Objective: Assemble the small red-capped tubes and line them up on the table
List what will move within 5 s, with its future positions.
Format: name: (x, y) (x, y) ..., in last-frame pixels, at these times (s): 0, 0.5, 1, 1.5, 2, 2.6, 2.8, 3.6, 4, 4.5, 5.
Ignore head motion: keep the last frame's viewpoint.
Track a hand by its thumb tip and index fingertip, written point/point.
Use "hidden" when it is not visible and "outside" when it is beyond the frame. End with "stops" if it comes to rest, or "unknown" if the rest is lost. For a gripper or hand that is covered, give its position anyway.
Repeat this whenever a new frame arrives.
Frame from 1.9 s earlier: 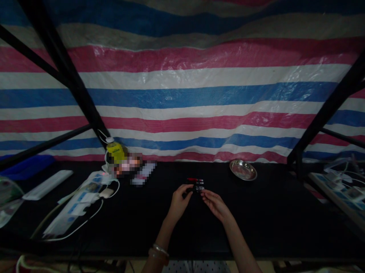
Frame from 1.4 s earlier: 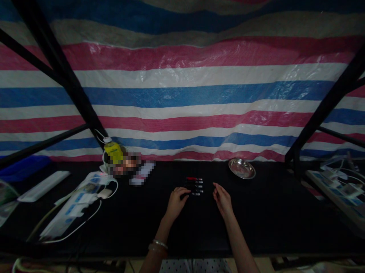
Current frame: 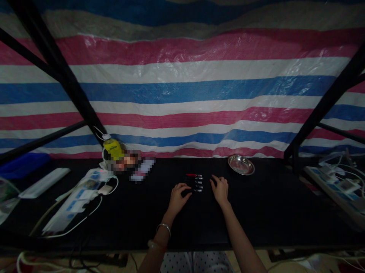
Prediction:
black tube with silver end: (195, 187) (195, 187) (194, 185) (197, 183) (202, 178) (209, 174) (213, 174) (201, 182) (200, 183) (199, 184) (195, 184)
left hand: (191, 193)/(192, 189) (187, 185)/(186, 184) (190, 186)/(186, 181) (190, 185)/(185, 181) (189, 184)/(185, 180) (198, 178)/(193, 171) (203, 176)/(199, 167) (200, 178)/(197, 169) (203, 180)/(201, 172) (201, 186)/(199, 174) (199, 191)/(199, 179)
right hand: (212, 180)/(211, 175) (202, 183)/(202, 183) (201, 186)/(200, 187) (205, 180)/(204, 182) (210, 177)/(209, 177) (211, 178)/(212, 176) (212, 178)/(213, 176) (204, 184)/(202, 180) (203, 186)/(200, 181) (201, 184)/(200, 179) (206, 189)/(203, 190)

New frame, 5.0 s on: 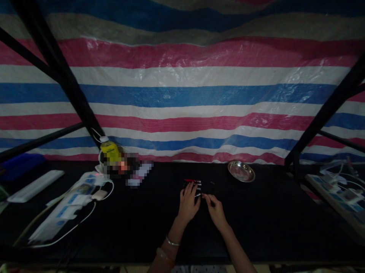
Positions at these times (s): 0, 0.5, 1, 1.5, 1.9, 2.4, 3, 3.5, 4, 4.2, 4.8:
black cap: (205, 196) (207, 199) (215, 199) (207, 198) (207, 200) (210, 199) (211, 192) (217, 192) (212, 196) (212, 192) hidden
left hand: (198, 198)/(199, 186) (198, 198)/(198, 187) (201, 197)/(203, 193) (201, 201)/(204, 193) (192, 190)/(193, 186) (192, 191)/(194, 190) (197, 198)/(198, 191) (195, 197)/(199, 192) (196, 198)/(198, 191) (196, 198)/(197, 191) (197, 196)/(195, 188)
right hand: (205, 196)/(202, 197) (213, 193)/(205, 199) (211, 195)/(209, 194) (206, 197)/(203, 193) (205, 203)/(206, 195) (210, 201)/(207, 201) (213, 196)/(208, 190) (217, 195)/(215, 189) (211, 198)/(210, 196) (211, 195)/(210, 193) (199, 188)/(198, 185)

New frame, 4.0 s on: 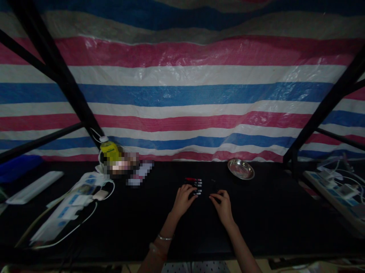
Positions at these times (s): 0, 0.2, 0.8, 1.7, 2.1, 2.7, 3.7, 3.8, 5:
black tube with silver end: (194, 186) (194, 186) (194, 186) (208, 178) (197, 183) (194, 188) (192, 186) (192, 186) (194, 189)
left hand: (197, 196)/(198, 190) (197, 196)/(198, 190) (198, 194)/(195, 186) (138, 171)/(132, 168) (192, 187)/(187, 175) (193, 185)/(186, 177) (188, 186)/(191, 183) (188, 187)/(192, 184) (184, 186)/(186, 183)
right hand: (211, 195)/(210, 194) (212, 192)/(210, 191) (200, 186)/(198, 184) (209, 179)/(207, 178) (205, 183)/(203, 183) (200, 191)/(197, 187) (215, 186)/(212, 184) (215, 186)/(212, 185) (217, 189)/(214, 184)

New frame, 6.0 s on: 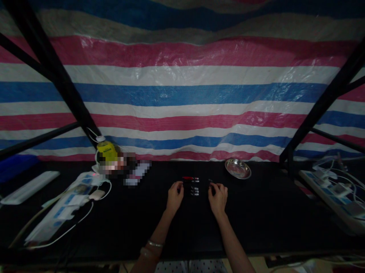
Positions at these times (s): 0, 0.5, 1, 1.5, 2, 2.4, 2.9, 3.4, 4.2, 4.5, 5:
left hand: (182, 185)/(184, 184) (182, 186)/(185, 184) (178, 182)/(177, 178) (186, 187)/(182, 176) (184, 187)/(186, 181) (183, 185)/(185, 181) (187, 183)/(189, 177) (187, 186)/(191, 180) (187, 186)/(189, 183) (188, 185)/(189, 184) (181, 180)/(180, 176)
right hand: (211, 188)/(210, 184) (199, 183)/(198, 180) (199, 181)/(199, 180) (199, 183)/(198, 182) (195, 186)/(193, 187) (199, 185)/(196, 181) (213, 178)/(213, 176) (210, 182)/(209, 181) (204, 183)/(205, 181) (207, 183)/(208, 181) (199, 181)/(197, 176)

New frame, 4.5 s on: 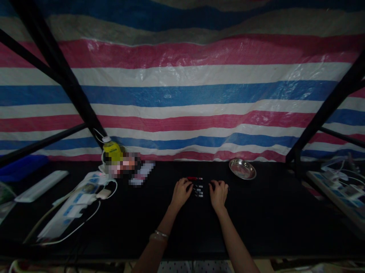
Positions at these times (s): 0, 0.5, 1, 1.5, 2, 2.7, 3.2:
red tube with silver end: (194, 178) (194, 179) (202, 171) (205, 174) (194, 184) (189, 179) (191, 179)
left hand: (192, 185)/(193, 184) (184, 180)/(184, 176) (182, 180)/(183, 175) (184, 180)/(184, 173) (191, 186)/(194, 180) (188, 181)/(188, 181) (188, 182)/(190, 179)
right hand: (211, 184)/(212, 181) (203, 182)/(201, 176) (207, 178)/(206, 174) (208, 181)/(205, 180) (199, 187)/(197, 186) (212, 181)/(211, 176) (215, 180)/(214, 177)

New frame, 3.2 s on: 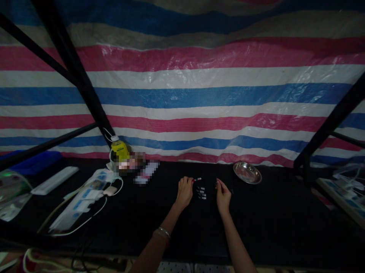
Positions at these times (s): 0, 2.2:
red cap: (217, 183) (222, 192)

